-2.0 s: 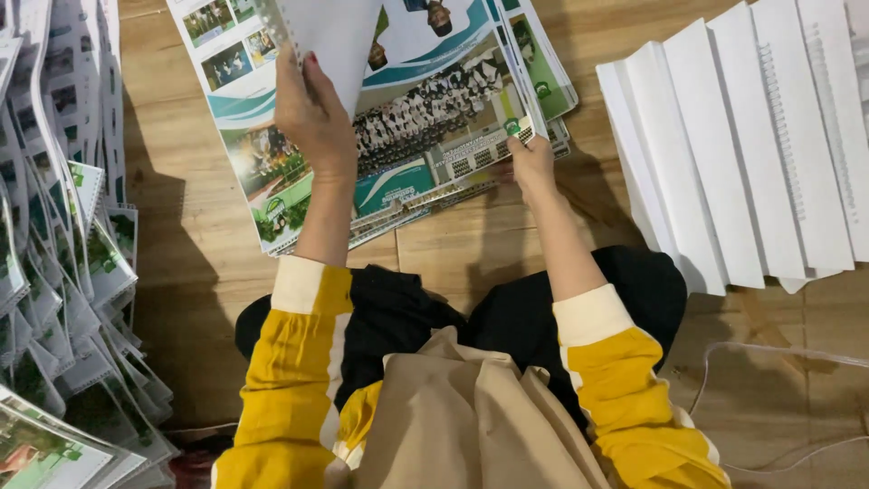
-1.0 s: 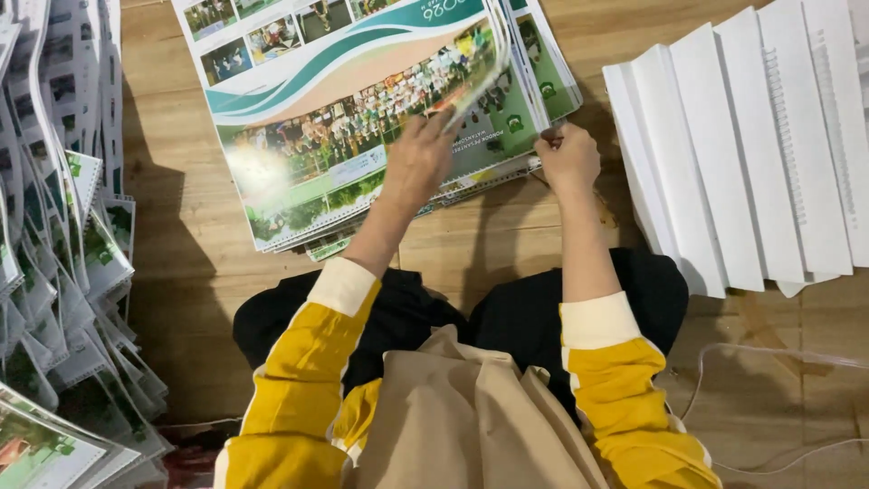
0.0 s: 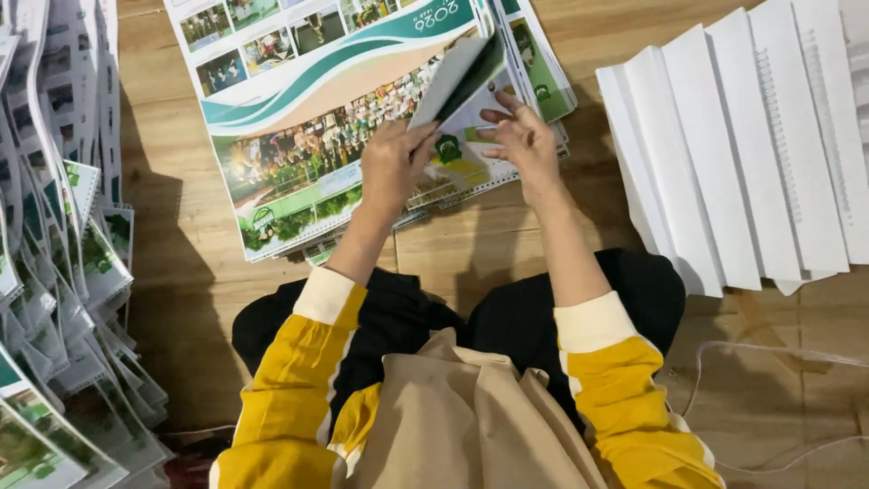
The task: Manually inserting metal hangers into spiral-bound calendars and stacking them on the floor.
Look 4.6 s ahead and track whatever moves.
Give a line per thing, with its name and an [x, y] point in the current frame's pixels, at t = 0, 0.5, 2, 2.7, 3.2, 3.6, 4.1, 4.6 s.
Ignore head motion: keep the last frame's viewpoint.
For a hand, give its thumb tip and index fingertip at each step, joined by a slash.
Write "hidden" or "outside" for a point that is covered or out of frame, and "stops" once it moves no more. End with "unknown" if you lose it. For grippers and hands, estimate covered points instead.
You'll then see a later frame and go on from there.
2026 photo wall calendar: [346, 111] [347, 110] [371, 117] [370, 179] [355, 149] [323, 79] [319, 87] [335, 116]
left hand: [436, 139]/[433, 131] [450, 147]/[447, 125] [261, 88]/[279, 87] [260, 257]/[218, 241] [234, 224]/[226, 219] [121, 100]/[91, 61] [94, 73]/[20, 41] [143, 105]/[118, 91]
right hand: [499, 118]/[499, 97] [490, 123]/[503, 99] [505, 135]/[498, 132] [498, 165]/[524, 153] [505, 102]/[509, 90] outside unknown

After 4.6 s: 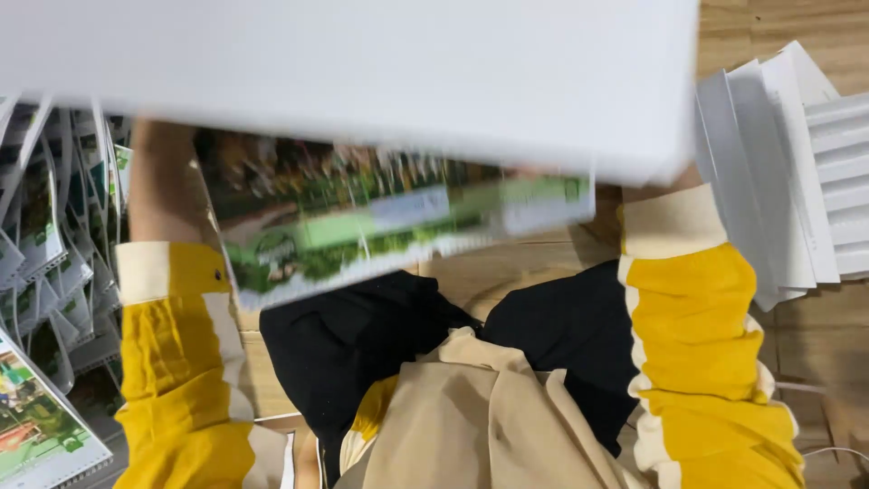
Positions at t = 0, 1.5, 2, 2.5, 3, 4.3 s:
2026 photo wall calendar: [387, 122] [398, 68] [409, 96] [411, 150] [423, 156] [412, 138]
left hand: [222, 94]/[199, 80] [238, 69]/[172, 60] [229, 79]/[161, 55] [288, 151]/[283, 141] [300, 202]/[250, 205] [329, 244]/[285, 259]

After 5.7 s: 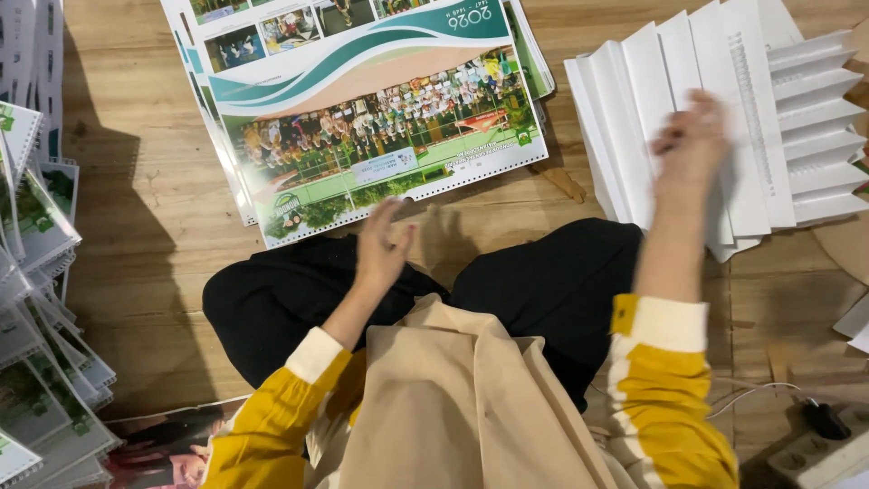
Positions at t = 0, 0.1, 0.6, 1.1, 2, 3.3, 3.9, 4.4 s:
2026 photo wall calendar: [369, 95] [369, 95] [369, 95] [369, 95] [376, 116] stops
white wire binding strip: [690, 129] [612, 142] [468, 216] [465, 216] [480, 189] [481, 184] stops
left hand: [411, 228]/[408, 201] [441, 230]/[441, 203] [437, 179]/[438, 164] [434, 210]/[435, 205] [444, 196]/[449, 205] [441, 195]/[411, 206] [436, 185]/[433, 205] [439, 193]/[420, 203]
right hand: [705, 104]/[689, 99] [644, 114]/[617, 113] [465, 190]/[453, 193] [479, 208]/[465, 227] [509, 172]/[506, 180] [512, 168]/[513, 177] [510, 176]/[509, 178] [524, 169]/[522, 171]

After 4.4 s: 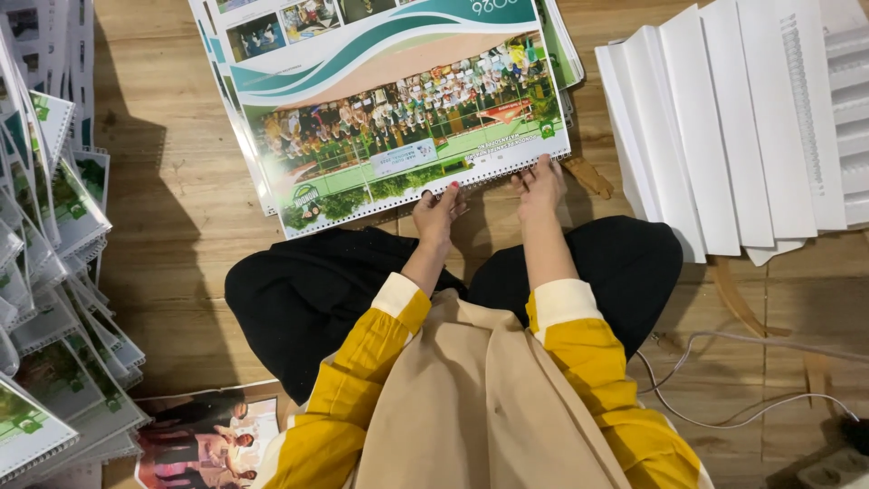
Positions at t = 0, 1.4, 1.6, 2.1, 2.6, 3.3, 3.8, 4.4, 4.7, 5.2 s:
2026 photo wall calendar: [396, 98] [392, 98] [393, 98] [403, 90] [401, 68] [412, 75] [413, 92] stops
white wire binding strip: [505, 173] [502, 179] [501, 181] [518, 160] [530, 138] stops
white wire binding strip: [805, 106] [805, 106] [805, 106] [805, 106] [805, 106] [836, 119] [495, 185] [421, 213] [427, 229] [369, 216]
white wire binding strip: hidden hidden hidden hidden hidden hidden hidden hidden [421, 321] [687, 294]
left hand: [457, 183]/[438, 193] [449, 184]/[433, 194] [450, 186]/[437, 197] [363, 211]/[367, 216] [375, 175]/[383, 179] [380, 185]/[391, 187] [423, 193]/[435, 183] [413, 192]/[409, 176] [434, 208]/[430, 193] [356, 204]/[355, 183]
right hand: [546, 159]/[543, 161] [552, 149]/[548, 158] [539, 158]/[538, 164] [524, 151]/[527, 157] [654, 103]/[650, 89] outside/[854, 169] [530, 174]/[524, 175] [458, 222]/[450, 222] [464, 212]/[461, 215] [683, 152]/[705, 136]

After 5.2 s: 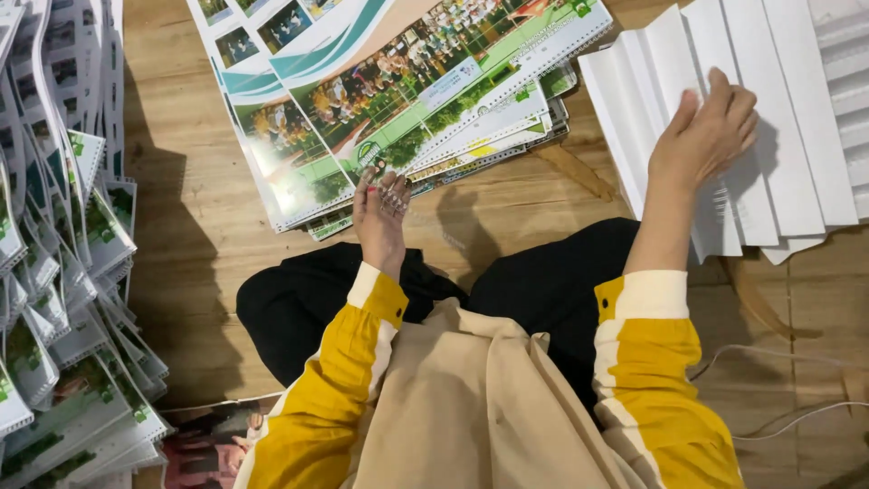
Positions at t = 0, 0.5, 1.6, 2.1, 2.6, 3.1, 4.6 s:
2026 photo wall calendar: [421, 71] [421, 71] [431, 86] [415, 103] [414, 105] [414, 105] [422, 105]
white wire binding strip: [387, 194] [422, 205] [499, 170] [478, 182] [445, 195] [449, 188] [412, 207]
white wire binding strip: [718, 183] [608, 155] stops
left hand: [374, 188]/[372, 170] [386, 195]/[379, 180] [385, 221]/[386, 227] [365, 241]/[368, 243] [412, 212]/[415, 220] [446, 231]/[426, 221] [391, 224]/[402, 226]
right hand: [692, 96]/[712, 75] [442, 210]/[439, 243] [530, 163]/[522, 160] [520, 167]/[508, 171] [481, 183]/[478, 178] [461, 180]/[458, 165] [455, 179]/[457, 187]

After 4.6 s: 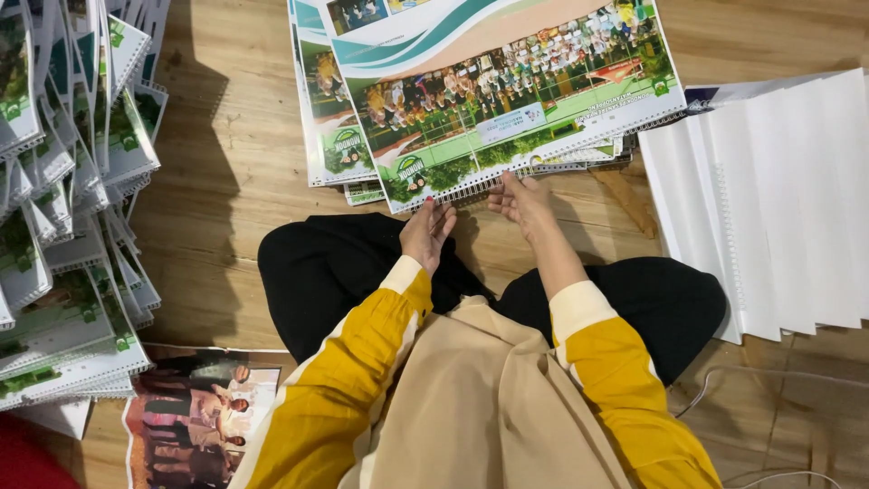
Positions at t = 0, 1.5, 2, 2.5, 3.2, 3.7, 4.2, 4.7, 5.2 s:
2026 photo wall calendar: [496, 84] [497, 84] [498, 81] [494, 83] [493, 77] [471, 67] [454, 68] [422, 61] [362, 63]
white wire binding strip: [621, 134] [621, 134] [621, 134] [621, 134] [621, 134] [584, 161] [553, 174] [514, 200] [387, 238]
white wire binding strip: [464, 193] [464, 189] [462, 191] [459, 195] [460, 193] [413, 195] [386, 201] [332, 175] [172, 119]
left hand: [429, 199]/[436, 203] [428, 196]/[433, 204] [429, 197]/[422, 207] [421, 195]/[414, 209] [386, 204]/[389, 204] [428, 185]/[420, 189] [439, 179]/[412, 198] [428, 181]/[415, 185] [291, 180]/[261, 168]
right hand: [508, 173]/[505, 180] [503, 169]/[501, 181] [505, 169]/[507, 178] [506, 169]/[509, 182] [522, 167]/[523, 165] [523, 167]/[528, 171] [600, 162]/[597, 166] [578, 186]/[570, 195] [492, 202]/[491, 200]

